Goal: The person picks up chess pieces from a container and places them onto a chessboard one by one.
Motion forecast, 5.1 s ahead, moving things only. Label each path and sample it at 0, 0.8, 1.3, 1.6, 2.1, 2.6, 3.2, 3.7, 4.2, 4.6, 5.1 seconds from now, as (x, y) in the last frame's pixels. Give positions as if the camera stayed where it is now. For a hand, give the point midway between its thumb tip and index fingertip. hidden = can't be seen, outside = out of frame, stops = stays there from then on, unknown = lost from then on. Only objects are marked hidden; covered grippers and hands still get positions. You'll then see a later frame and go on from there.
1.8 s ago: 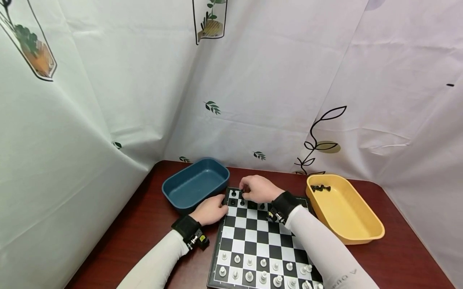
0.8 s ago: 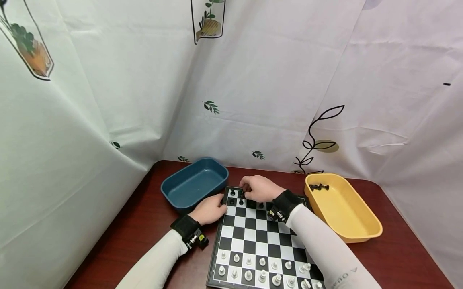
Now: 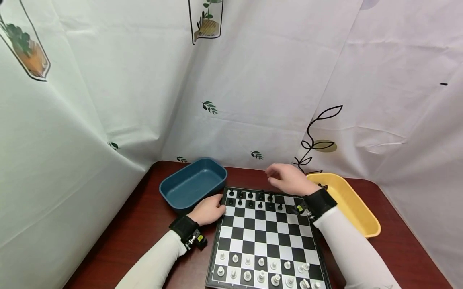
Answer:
right hand: (269, 178) (322, 177) (326, 183) (320, 189) (316, 193) (316, 196) (315, 196) (317, 199) (320, 204) (321, 204) (321, 199)

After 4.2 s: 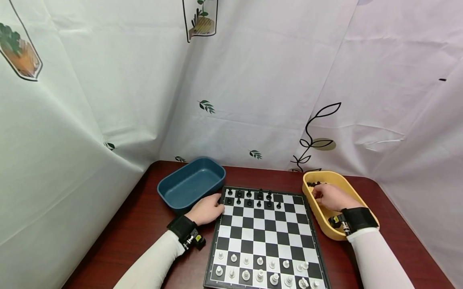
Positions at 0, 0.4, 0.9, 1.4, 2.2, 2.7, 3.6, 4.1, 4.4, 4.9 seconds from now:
black chess pawn: (318, 195) (319, 197) (320, 193) (320, 189) (305, 186) (291, 196) (289, 205) stops
right hand: (319, 203) (321, 202) (320, 198) (321, 193) (308, 188) (293, 199) (291, 206) stops

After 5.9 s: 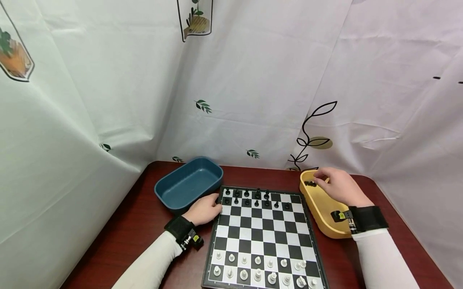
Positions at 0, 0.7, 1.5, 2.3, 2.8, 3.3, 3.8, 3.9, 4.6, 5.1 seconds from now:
black chess rook: hidden hidden hidden (317, 191) (317, 194) (317, 195) (318, 195) (319, 194) (320, 186) (311, 181)
right hand: (317, 181) (318, 186) (317, 191) (319, 196) (321, 195) (321, 195) (321, 194) (321, 194) (321, 184) (312, 179)

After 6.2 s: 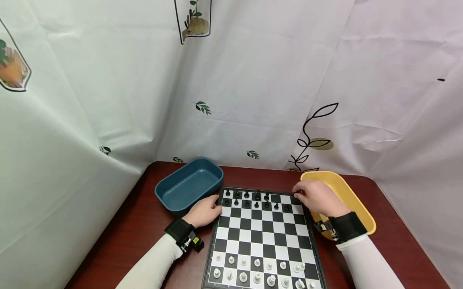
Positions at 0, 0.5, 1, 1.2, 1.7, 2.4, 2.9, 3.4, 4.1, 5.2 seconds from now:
right hand: (298, 196) (300, 199) (299, 199) (298, 199) (308, 185) (319, 192) (319, 199) (320, 203) stops

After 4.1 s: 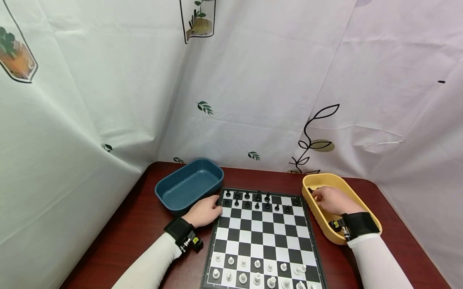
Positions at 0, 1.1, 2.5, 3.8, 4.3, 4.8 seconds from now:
black chess pawn: (317, 198) (318, 199) (321, 191) (300, 203) (299, 207) (298, 209)
right hand: (319, 204) (318, 205) (321, 196) (300, 206) (301, 210) (301, 212)

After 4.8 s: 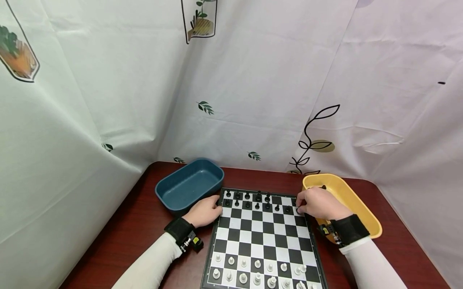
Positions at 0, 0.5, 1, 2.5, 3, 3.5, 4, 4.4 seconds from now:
black chess knight: hidden hidden hidden (313, 193) (316, 196) (320, 200) (322, 203) (323, 199)
right hand: (301, 212) (299, 209) (310, 191) (316, 198) (318, 200) (322, 205) stops

